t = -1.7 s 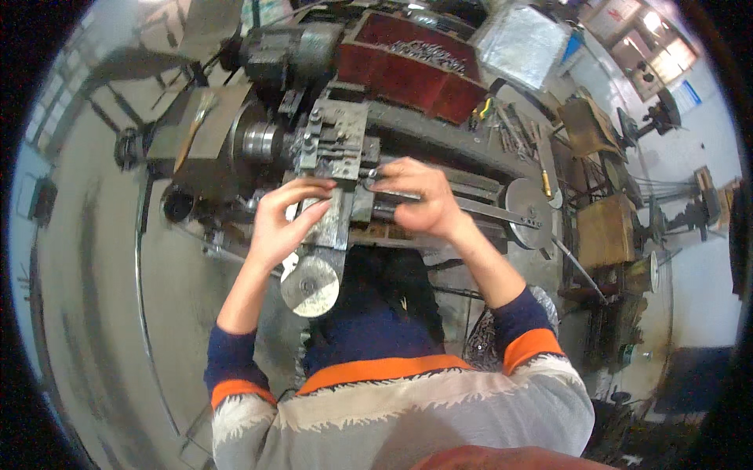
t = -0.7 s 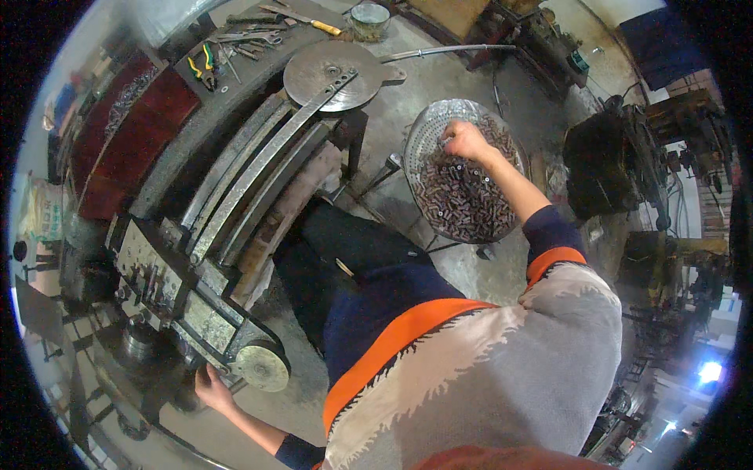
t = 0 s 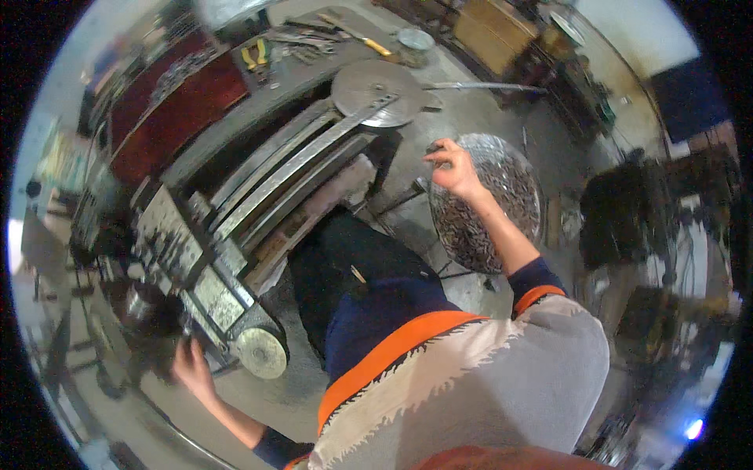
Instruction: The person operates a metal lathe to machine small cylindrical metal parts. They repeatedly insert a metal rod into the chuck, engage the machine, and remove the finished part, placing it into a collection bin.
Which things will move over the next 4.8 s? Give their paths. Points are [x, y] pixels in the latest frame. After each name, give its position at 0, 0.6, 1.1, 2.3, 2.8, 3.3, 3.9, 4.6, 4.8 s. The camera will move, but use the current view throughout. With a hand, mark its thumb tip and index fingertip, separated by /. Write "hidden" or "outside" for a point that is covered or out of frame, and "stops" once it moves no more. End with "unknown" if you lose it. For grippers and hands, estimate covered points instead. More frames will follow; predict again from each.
small cylindrical metal part: [433, 148] [222, 284] [147, 282] [163, 265] hidden hidden hidden hidden hidden
long chuck clamping lever: [177, 431] [177, 431] [177, 431] outside [170, 467] stops
carriage feed lever with gray disc: [485, 86] [485, 86] [485, 86] [485, 86] [485, 86] [474, 85] [469, 119] [470, 122] [484, 102]
lathe carriage with tool post: [171, 241] [171, 241] [171, 241] [171, 241] [171, 241] [204, 202] [180, 234] [175, 237] [174, 243]
left hand: [192, 341]/[185, 335] [220, 291]/[225, 295] [176, 364]/[160, 353] [193, 454]/[187, 453] [212, 361]/[209, 362] [196, 386]/[192, 386] [177, 367]/[177, 372] [179, 367]/[184, 369] [191, 389]/[198, 395]
right hand: [436, 175]/[427, 158] [264, 291]/[234, 289] [174, 283]/[165, 280] [172, 262]/[167, 260] [287, 164]/[262, 157] [476, 98]/[473, 82] [487, 139]/[491, 134] [483, 139]/[495, 136] [481, 106]/[488, 102]

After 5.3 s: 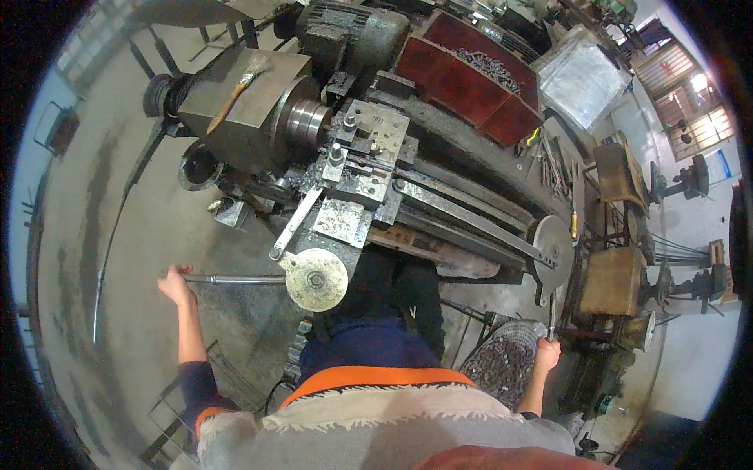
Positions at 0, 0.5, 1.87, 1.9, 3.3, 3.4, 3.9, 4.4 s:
small cylindrical metal part: hidden hidden hidden hidden [276, 147] [300, 146] [297, 164] [328, 121]
carriage feed lever with gray disc: [552, 323] [561, 315] [582, 333] stops
left hand: [173, 267]/[171, 268] [171, 275]/[169, 278] [234, 207]/[229, 205] [232, 207]/[228, 203] [249, 143]/[271, 155] [287, 136]/[311, 150] [297, 163]/[298, 176] [140, 224]/[133, 216]
right hand: [545, 342]/[548, 342] [559, 328]/[564, 333] [554, 271]/[561, 258] [553, 263]/[560, 249] [310, 190]/[285, 163] [317, 190]/[296, 164] [318, 198]/[300, 182] [336, 134]/[341, 128]

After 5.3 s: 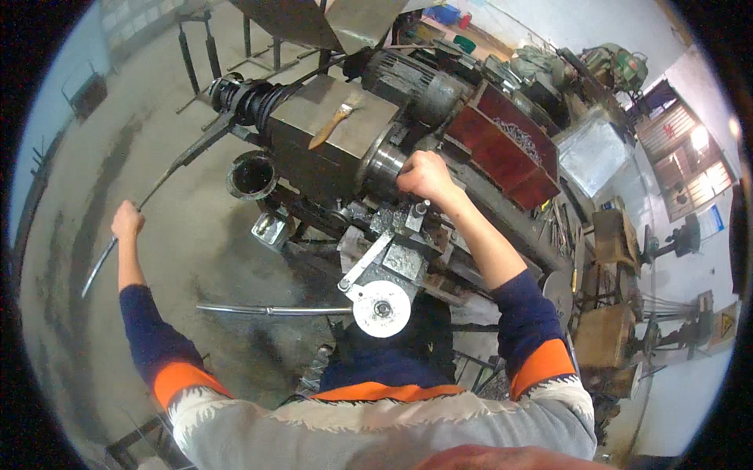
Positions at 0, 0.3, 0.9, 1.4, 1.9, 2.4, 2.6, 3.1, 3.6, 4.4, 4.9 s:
long chuck clamping lever: [147, 200] [173, 209] stops
cross-slide lever with pale disc: [274, 310] [274, 310] [274, 310] [282, 311] [285, 299] [285, 299] [295, 298] [324, 262] [329, 267] [322, 249] [322, 249]
carriage feed lever with gray disc: [583, 365] [583, 365] [583, 365] [562, 360] [552, 362] [552, 361] [559, 360] [554, 369] [559, 361] [580, 361] [580, 361]
lathe carriage with tool post: [428, 214] [428, 214] [428, 214] [432, 209] [434, 206] [440, 208] [437, 207] [435, 191] stops
left hand: [135, 208]/[133, 202] [234, 222]/[230, 215] [222, 261]/[219, 254] [197, 277]/[197, 277] [198, 252]/[196, 248] [192, 257]/[191, 257] [207, 264]/[213, 266] [259, 198]/[261, 201] [254, 201]/[259, 203] [254, 227]/[243, 219] [254, 234]/[243, 231]
right hand: [405, 179]/[406, 175] [431, 188]/[424, 174] [564, 320]/[570, 310] [556, 373]/[560, 372] [540, 384]/[544, 382] [539, 383]/[545, 381] [552, 377]/[558, 376] [548, 379]/[551, 383] [550, 368]/[556, 367] [526, 372]/[538, 365] [544, 339]/[547, 329]

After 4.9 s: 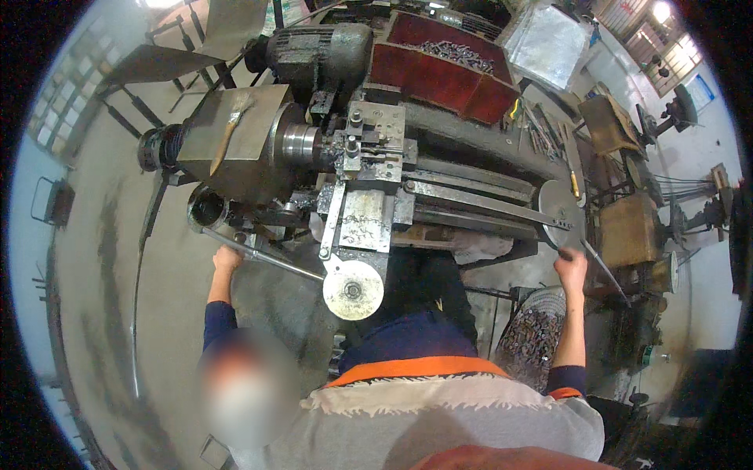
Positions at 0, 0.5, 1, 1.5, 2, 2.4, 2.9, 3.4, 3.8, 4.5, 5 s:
small cylindrical metal part: hidden hidden [314, 142] [425, 216] [431, 209] [425, 206] [458, 106] hidden hidden hidden hidden
small cylindrical metal part: hidden hidden hidden hidden hidden hidden hidden hidden hidden [565, 306] [445, 200]
long chuck clamping lever: [140, 261] [138, 261] [171, 270] [180, 248] stops
left hand: [241, 251]/[232, 252] [144, 265]/[133, 257] [189, 298]/[173, 299] [423, 225]/[429, 205] [430, 217]/[435, 204] [420, 213]/[426, 200] [327, 221]/[330, 211] [279, 227]/[271, 216] [272, 223]/[268, 218] [273, 226]/[271, 219] [431, 202]/[419, 193]
right hand: [559, 258]/[561, 246] [344, 158]/[335, 142] [335, 159]/[330, 144] [450, 262]/[423, 233] [456, 253]/[430, 228] [448, 253]/[423, 221] [467, 138]/[457, 119] [516, 205]/[516, 184] [561, 325]/[563, 315] [550, 319]/[559, 305] [467, 247]/[451, 214]

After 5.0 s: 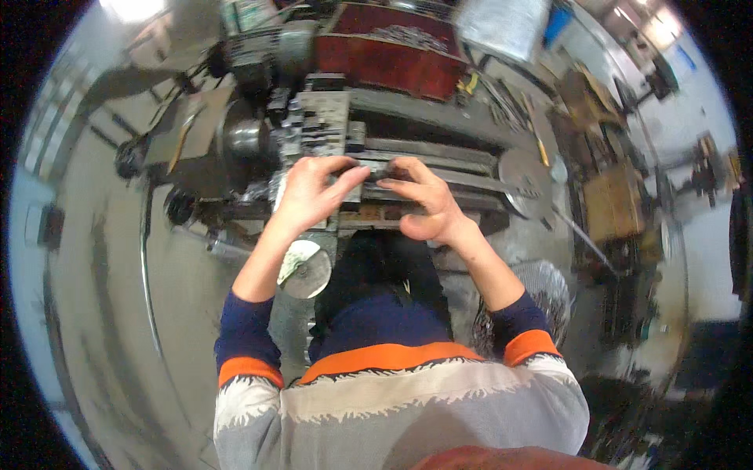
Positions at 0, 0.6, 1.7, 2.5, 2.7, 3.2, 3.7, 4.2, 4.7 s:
small cylindrical metal part: [376, 172] [281, 172] [278, 133] hidden hidden hidden hidden hidden hidden
long chuck clamping lever: [145, 258] [145, 258] [130, 283] [115, 264] stops
cross-slide lever with pale disc: [229, 248] [229, 248] [229, 248] [229, 248] [225, 245] [213, 245] [229, 247] [235, 247] [226, 266]
carriage feed lever with gray disc: [586, 241] [586, 241] [586, 241] [586, 241] [586, 241] [577, 237] [554, 246] [553, 251] [578, 247]
left hand: [358, 174]/[350, 167] [274, 173]/[272, 175] [138, 319]/[135, 315] [213, 245]/[211, 237] [206, 244]/[205, 237] [182, 226]/[187, 232] [195, 218]/[192, 218] [194, 217]/[194, 221] [177, 261]/[177, 262]
right hand: [409, 218]/[386, 185] [310, 189]/[290, 182] [289, 142]/[285, 137] [447, 159]/[438, 138] [521, 189]/[520, 174] [570, 242]/[576, 236] [552, 266]/[559, 265] [551, 266]/[557, 265] [570, 240]/[576, 243]

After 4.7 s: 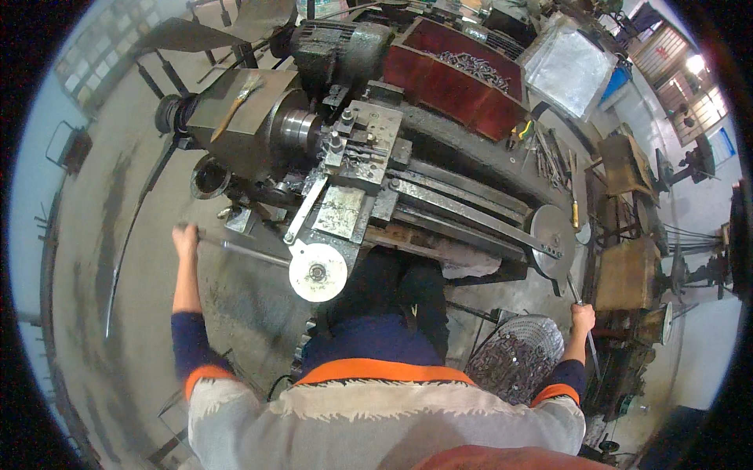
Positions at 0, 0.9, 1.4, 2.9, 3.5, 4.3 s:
cross-slide lever with pale disc: [241, 249] [235, 276] [239, 277] [233, 290] [239, 288] [239, 288]
carriage feed lever with gray disc: [582, 315] [558, 311] [565, 307] [585, 301] [588, 318] [588, 318]
lathe carriage with tool post: [362, 147] [354, 154] [358, 155] [356, 159] [361, 164] [361, 164]
left hand: [191, 227]/[191, 228] [185, 271]/[182, 268] [184, 271]/[184, 271] [179, 295]/[180, 299] [236, 216]/[231, 220] [125, 236]/[118, 236]
right hand: [576, 306]/[582, 310] [555, 330]/[561, 334] [565, 323]/[570, 328] [582, 303]/[588, 306] [542, 320]/[550, 313] [341, 130]/[335, 123]

